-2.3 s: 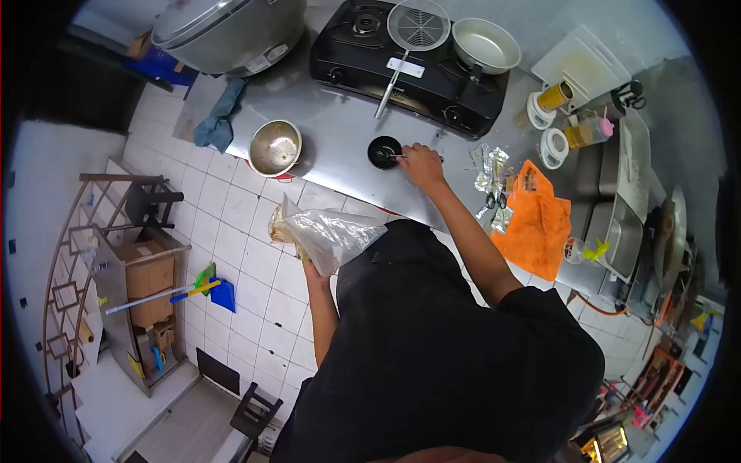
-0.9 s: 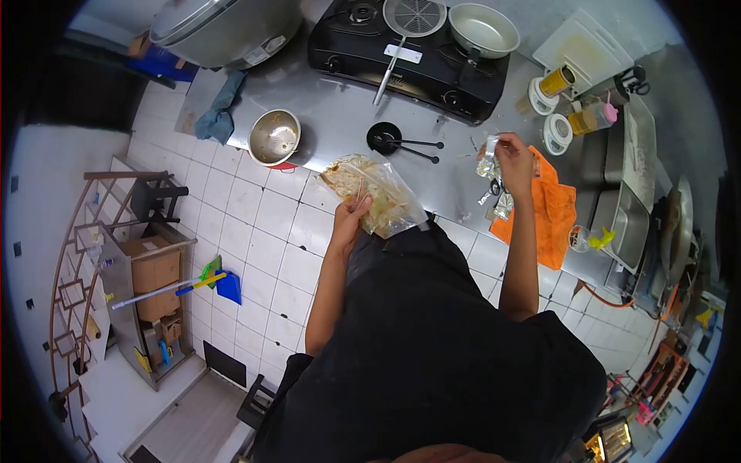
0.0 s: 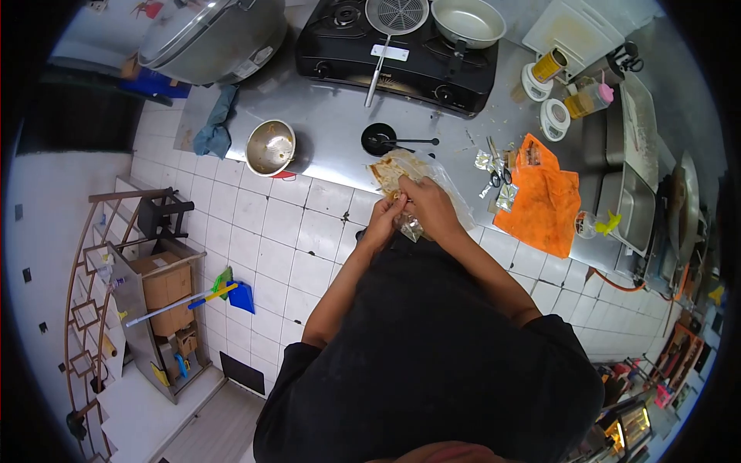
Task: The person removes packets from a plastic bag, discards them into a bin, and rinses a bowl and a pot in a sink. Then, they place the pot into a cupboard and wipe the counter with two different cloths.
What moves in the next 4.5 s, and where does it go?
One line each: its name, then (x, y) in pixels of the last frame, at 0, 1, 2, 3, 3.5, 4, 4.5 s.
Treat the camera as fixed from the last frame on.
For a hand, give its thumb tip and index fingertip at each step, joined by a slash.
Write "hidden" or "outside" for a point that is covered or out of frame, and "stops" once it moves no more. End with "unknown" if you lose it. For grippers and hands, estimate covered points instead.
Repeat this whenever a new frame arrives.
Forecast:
clear stained plastic bag: (411, 179) (410, 199) (348, 210) (307, 255) (327, 230) (345, 209) (351, 205)
small black bowl: (377, 139) (377, 139) (377, 139) (269, 151) (277, 151) stops
pair of black spoons: (405, 142) (405, 142) (405, 142) (298, 128) (290, 133) stops
black-handled scissors: (499, 171) (499, 171) (499, 171) (499, 171) (499, 171) (498, 168) (523, 175)
silver foil packet: (406, 222) (390, 204) (335, 224) (303, 271) (320, 246) (334, 225) (338, 223)
left hand: (399, 196)/(409, 193) (401, 201)/(402, 199) (340, 217)/(342, 212) (305, 264)/(304, 259) (326, 244)/(317, 234) (341, 223)/(336, 212) (348, 221)/(338, 209)
right hand: (408, 203)/(407, 189) (484, 156)/(483, 148) (392, 163)/(391, 125) (283, 167)/(262, 146) (462, 171)/(460, 164) (497, 179)/(505, 168) (526, 180)/(523, 170)

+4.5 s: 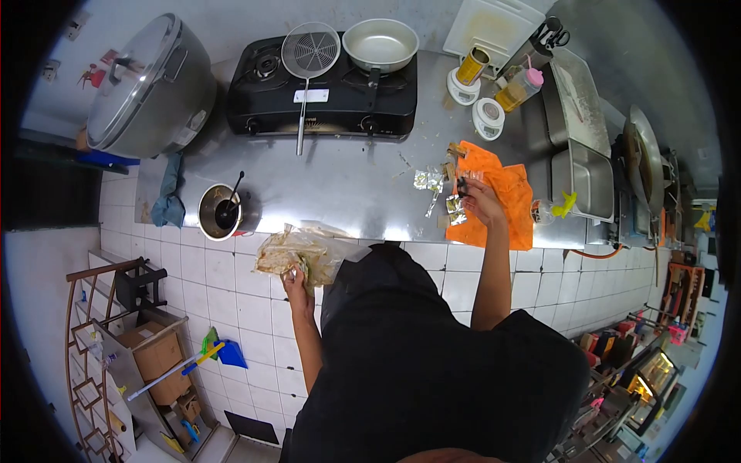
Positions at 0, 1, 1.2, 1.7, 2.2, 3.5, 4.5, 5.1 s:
clear stained plastic bag: (301, 253) (305, 260) (303, 261) (311, 255) (304, 273) (325, 292) (335, 283) (326, 279)
black-handled scissors: (460, 185) (556, 38) (555, 38) (552, 40) (551, 40) (558, 43) stops
silver foil packet: (293, 273) (303, 278) hidden hidden hidden (320, 309) (333, 302) (329, 295)
bunch of torn foil seasoning packets: (438, 189) (438, 189) (438, 189) (438, 189) (438, 189) (438, 189) (426, 178) (437, 177)
left hand: (302, 269)/(291, 259) (309, 270)/(300, 263) (308, 272)/(299, 264) (314, 272)/(307, 262) (312, 286)/(304, 276) (329, 306)/(320, 296) (341, 296)/(328, 289) (333, 290)/(323, 283)
right hand: (466, 188)/(461, 179) (564, 36)/(561, 35) (565, 37)/(561, 34) (561, 36)/(561, 38) (560, 38)/(560, 40) (474, 170)/(479, 169) (426, 186)/(429, 165) (438, 180)/(436, 171)

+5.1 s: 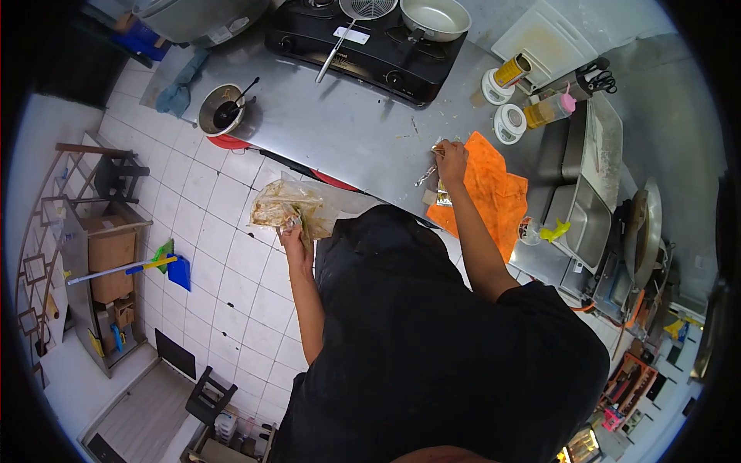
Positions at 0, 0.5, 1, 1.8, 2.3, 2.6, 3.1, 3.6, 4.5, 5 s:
clear stained plastic bag: (294, 206) (297, 216) (298, 212) (308, 216) (335, 200) (367, 206) (368, 199) (371, 200) (308, 227) (248, 270)
silver foil packet: (291, 223) (292, 232) (291, 229) (300, 232) (317, 214) hidden hidden hidden hidden hidden
bunch of torn foil seasoning packets: (441, 153) (444, 183) (441, 184) (423, 162) (434, 160) (372, 186) (362, 194) (350, 187) (280, 234) (238, 286)
left hand: (297, 220)/(290, 210) (298, 229)/(292, 219) (301, 228)/(290, 216) (308, 229)/(303, 219) (328, 205)/(328, 200) (360, 199)/(359, 192) (354, 209)/(362, 192) (348, 202)/(353, 184) (294, 249)/(289, 232) (248, 289)/(238, 280)
right hand: (440, 156)/(442, 146) (446, 182)/(448, 171) (443, 189)/(449, 180) (425, 177)/(428, 165) (437, 171)/(434, 160) (384, 192)/(375, 180) (375, 221)/(358, 195) (382, 190)/(372, 168) (412, 136)/(416, 130) (411, 136)/(413, 130)

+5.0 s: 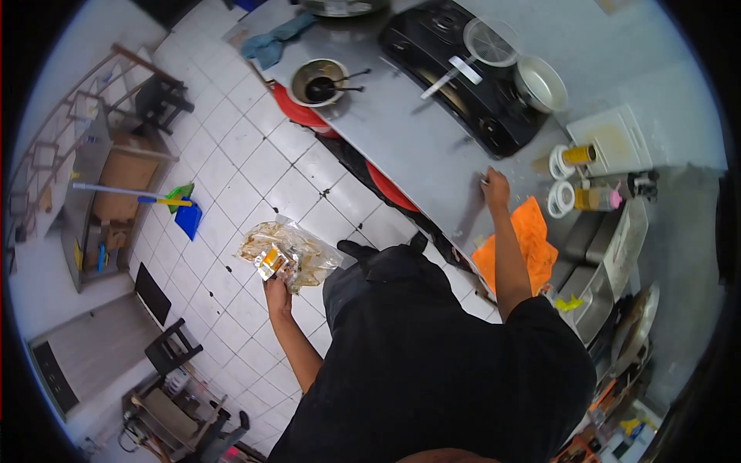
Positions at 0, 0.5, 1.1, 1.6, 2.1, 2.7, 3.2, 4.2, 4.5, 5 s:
clear stained plastic bag: (292, 251) (236, 206) (162, 121) (163, 44) (178, 9) outside outside outside hidden hidden
bunch of torn foil seasoning packets: (272, 262) (223, 215) (152, 131) (153, 50) (169, 12) outside outside hidden hidden hidden
left hand: (286, 270)/(276, 256) (231, 222)/(228, 213) (157, 133)/(156, 128) (154, 54)/(157, 50) (171, 12)/(173, 12) outside outside outside outside outside
right hand: (484, 183)/(488, 178) (367, 202)/(366, 195) (181, 67)/(179, 63) (206, 23)/(208, 21) (242, 13)/(244, 12) (257, 9)/(258, 8) outside outside outside outside

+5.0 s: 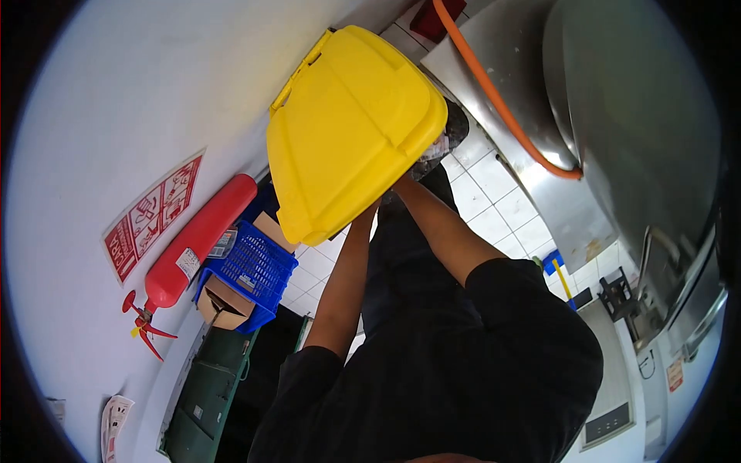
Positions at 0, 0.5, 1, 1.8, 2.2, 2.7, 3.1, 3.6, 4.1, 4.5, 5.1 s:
small black bowl: hidden hidden (688, 162) (688, 162) (688, 162) (707, 195) (700, 268) (676, 309) (677, 316) (663, 325) (648, 347)
metal pot: (690, 168) (690, 168) (690, 168) (690, 168) (684, 149) (709, 198) (700, 266) (677, 309) (677, 315) (664, 327) (649, 347)
pair of black spoons: hidden hidden hidden (696, 137) (696, 137) (713, 189) (708, 258) (682, 310) (682, 315) (671, 324) (656, 344)
left hand: (373, 174)/(357, 166) (410, 194)/(388, 169) (469, 291)/(475, 282) (674, 232)/(672, 220) (676, 156)/(667, 143) (704, 202)/(705, 192) (703, 263)/(704, 257) (679, 303)/(680, 303) (680, 309)/(680, 308) (675, 308)/(674, 305) (673, 305)/(672, 302)
right hand: (368, 162)/(362, 146) (446, 265)/(443, 256) (475, 343)/(472, 334) (597, 287)/(598, 282) (589, 309)/(586, 307) (620, 268)/(615, 267) (691, 293)/(692, 290) (668, 318)/(668, 314) (673, 320)/(670, 322) (659, 331)/(659, 330) (644, 352)/(644, 351)

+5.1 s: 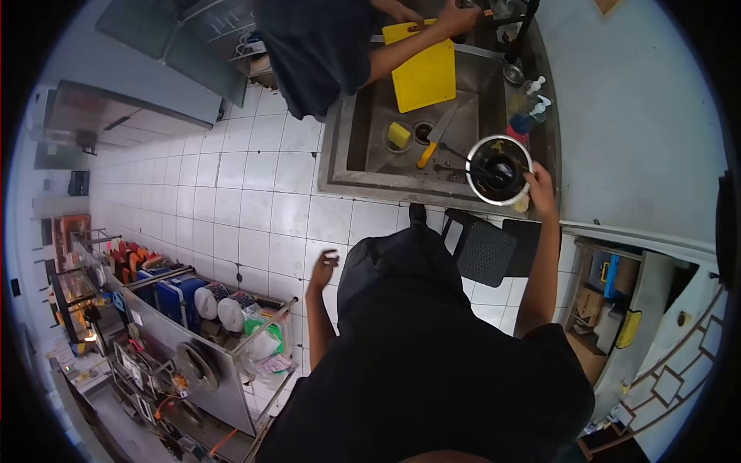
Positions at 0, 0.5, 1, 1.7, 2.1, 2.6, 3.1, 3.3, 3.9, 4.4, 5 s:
small black bowl: (499, 174) (443, 153) (429, 170) hidden hidden hidden hidden hidden hidden hidden hidden
metal pot: (499, 170) (443, 151) (430, 168) (430, 155) hidden hidden hidden hidden hidden hidden hidden
pair of black spoons: (461, 162) (415, 148) hidden hidden hidden hidden hidden hidden hidden hidden hidden
left hand: (337, 256)/(336, 251) (357, 269)/(359, 265) (358, 310)/(358, 303) (370, 326)/(373, 317) (347, 353)/(356, 347) (293, 373)/(289, 366) (312, 442)/(313, 437) (319, 450)/(320, 447) outside outside outside
right hand: (525, 173)/(524, 172) (459, 148)/(458, 149) (444, 163)/(440, 165) (451, 154)/(458, 157) (365, 309)/(361, 307) (311, 368)/(315, 363) (289, 404)/(288, 400) (296, 432)/(295, 430) (280, 460)/(281, 459) outside outside

